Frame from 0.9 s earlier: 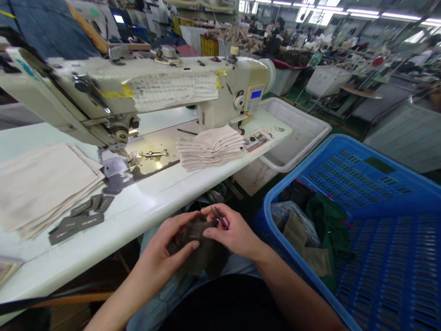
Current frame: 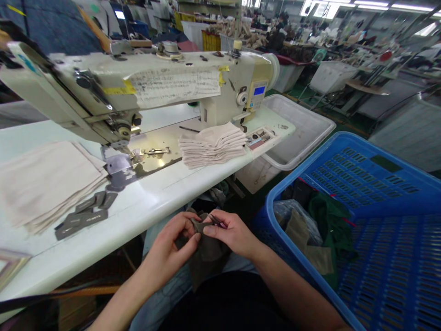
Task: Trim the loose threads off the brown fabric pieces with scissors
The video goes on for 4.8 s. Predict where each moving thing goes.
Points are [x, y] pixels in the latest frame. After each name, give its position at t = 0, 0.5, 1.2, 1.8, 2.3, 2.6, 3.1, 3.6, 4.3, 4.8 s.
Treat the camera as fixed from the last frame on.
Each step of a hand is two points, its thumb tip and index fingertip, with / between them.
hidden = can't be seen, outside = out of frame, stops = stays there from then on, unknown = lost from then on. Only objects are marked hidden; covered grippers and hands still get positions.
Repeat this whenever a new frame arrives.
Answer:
small purple thread scissors: [216, 221] [220, 216] [222, 229] [222, 210] [218, 218] [221, 211] [213, 217] [215, 224] [210, 207] [213, 202]
brown fabric piece: [203, 244] [203, 240] [203, 246] [209, 236] [205, 236] [204, 227] [205, 232] [196, 221] [198, 215] [200, 215]
left hand: [198, 232]/[192, 242] [194, 230]/[189, 234] [196, 247]/[198, 242] [199, 235]/[201, 231] [203, 231]/[201, 224] [199, 226]/[186, 232] [199, 232]/[195, 245] [200, 234]/[195, 233] [191, 225]/[186, 228] [196, 232]/[198, 224]
right hand: [199, 231]/[206, 232] [203, 221]/[208, 224] [203, 243]/[212, 238] [204, 221]/[212, 220] [197, 242]/[205, 224] [204, 225]/[211, 219] [199, 232]/[202, 221] [196, 229]/[199, 226] [196, 219]/[198, 216] [196, 217]/[204, 215]

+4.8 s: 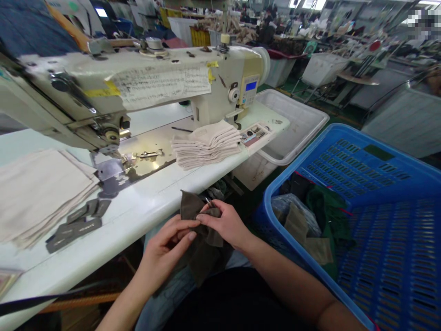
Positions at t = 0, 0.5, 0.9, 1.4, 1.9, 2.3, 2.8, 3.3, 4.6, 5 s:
small purple thread scissors: [210, 203] [224, 198] [197, 228] [198, 229] [201, 229] [212, 226] [212, 227] [211, 222] [237, 199] [224, 209]
brown fabric piece: [198, 217] [199, 217] [194, 213] [196, 214] [197, 213] [199, 213] [195, 217] [201, 242] [223, 214] [209, 220]
left hand: [194, 234]/[197, 226] [193, 228]/[192, 223] [194, 230]/[195, 225] [196, 231]/[198, 226] [198, 229]/[200, 224] [202, 230]/[206, 225] [195, 230]/[196, 221] [194, 233]/[196, 224] [215, 207]/[217, 199] [208, 215]/[200, 216]
right hand: [194, 219]/[202, 216] [223, 202]/[219, 194] [199, 232]/[196, 233] [202, 232]/[199, 235] [203, 226]/[204, 233] [203, 231]/[208, 228] [200, 232]/[198, 225] [193, 233]/[201, 237] [222, 205]/[224, 200] [206, 219]/[206, 215]

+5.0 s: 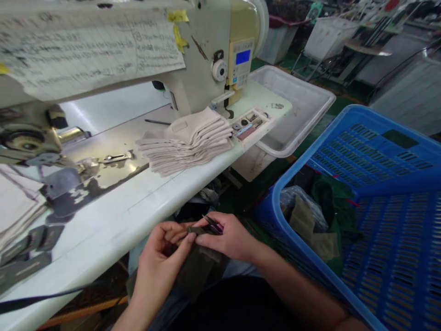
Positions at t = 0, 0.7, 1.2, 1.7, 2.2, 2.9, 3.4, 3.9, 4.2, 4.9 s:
small purple thread scissors: [214, 225] [194, 250] [188, 245] [191, 250] [196, 233] [177, 251] [179, 248] [184, 245] [184, 245] [187, 246]
brown fabric piece: [195, 241] [177, 267] [174, 266] [175, 268] [185, 270] [178, 253] [178, 252] [180, 243] [180, 240] [180, 256]
left hand: [193, 234]/[185, 234] [174, 266]/[172, 284] [165, 266]/[158, 288] [167, 264]/[163, 283] [168, 260]/[166, 284] [169, 253]/[171, 269] [171, 252]/[174, 265] [178, 253]/[180, 257] [177, 251]/[181, 257] [175, 257]/[179, 268]
right hand: [190, 244]/[192, 235] [180, 260]/[168, 267] [162, 268]/[164, 263] [172, 260]/[169, 264] [166, 262]/[181, 245] [182, 255]/[178, 256] [181, 251]/[180, 257] [181, 246]/[188, 255] [180, 246]/[188, 254] [183, 253]/[181, 251]

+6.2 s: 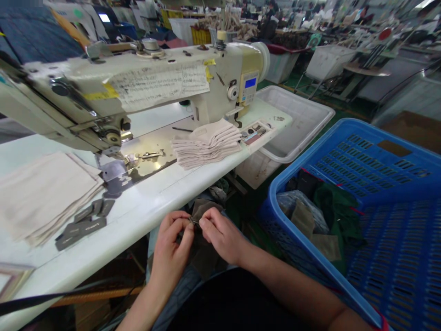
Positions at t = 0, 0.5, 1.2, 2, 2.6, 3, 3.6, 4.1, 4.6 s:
small purple thread scissors: [199, 222] [198, 223] [212, 221] [212, 210] [201, 219] [201, 219] [205, 215] [213, 212] [209, 208]
left hand: [191, 224]/[193, 234] [194, 225]/[195, 237] [192, 229]/[196, 234] [198, 224]/[199, 232] [193, 226]/[198, 225] [194, 226]/[200, 227] [197, 227]/[203, 227] [191, 230]/[196, 230] [190, 223]/[195, 236]
right hand: [201, 220]/[204, 227] [199, 222]/[204, 225] [201, 221]/[201, 225] [200, 214]/[204, 218] [201, 218]/[204, 226] [200, 218]/[204, 225] [202, 214]/[207, 218] [203, 214]/[205, 220] [199, 214]/[201, 221]

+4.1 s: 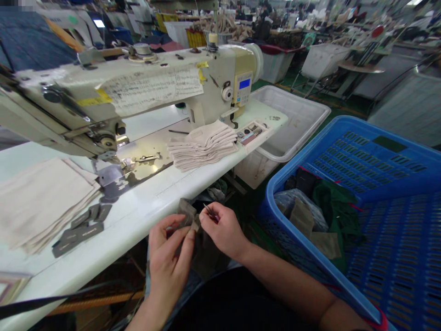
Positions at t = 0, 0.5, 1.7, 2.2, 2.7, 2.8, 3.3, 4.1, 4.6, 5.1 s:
small purple thread scissors: [211, 213] [207, 210] hidden [198, 221] [213, 211] [215, 207] [210, 220] [198, 220] [203, 225] [217, 211]
brown fabric piece: [192, 221] [195, 227] [193, 219] [196, 219] [195, 219] [196, 220] [196, 219] [197, 213] [197, 213] [201, 210]
left hand: [189, 233]/[194, 232] [188, 226]/[193, 239] [191, 229]/[195, 231] [193, 230]/[198, 231] [192, 232]/[197, 237] [191, 230]/[195, 244] [198, 229]/[196, 241] [193, 224]/[194, 230] [192, 232]/[200, 228] [193, 233]/[196, 231]

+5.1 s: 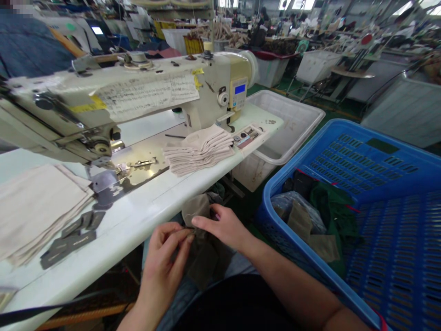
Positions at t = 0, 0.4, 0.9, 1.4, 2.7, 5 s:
small purple thread scissors: [214, 216] [211, 227] [227, 211] [192, 230] [195, 229] [342, 213]
brown fabric piece: [197, 216] [189, 219] [167, 212] [180, 212] [184, 213] [310, 202]
left hand: [189, 240]/[193, 237] [197, 236]/[194, 240] [187, 227]/[180, 236] [185, 230]/[183, 239] [189, 230]/[187, 238] unknown
right hand: [193, 220]/[197, 216] [197, 226]/[198, 229] [222, 198]/[218, 206] [193, 230]/[186, 226] [194, 226]/[192, 227] [322, 212]/[329, 210]

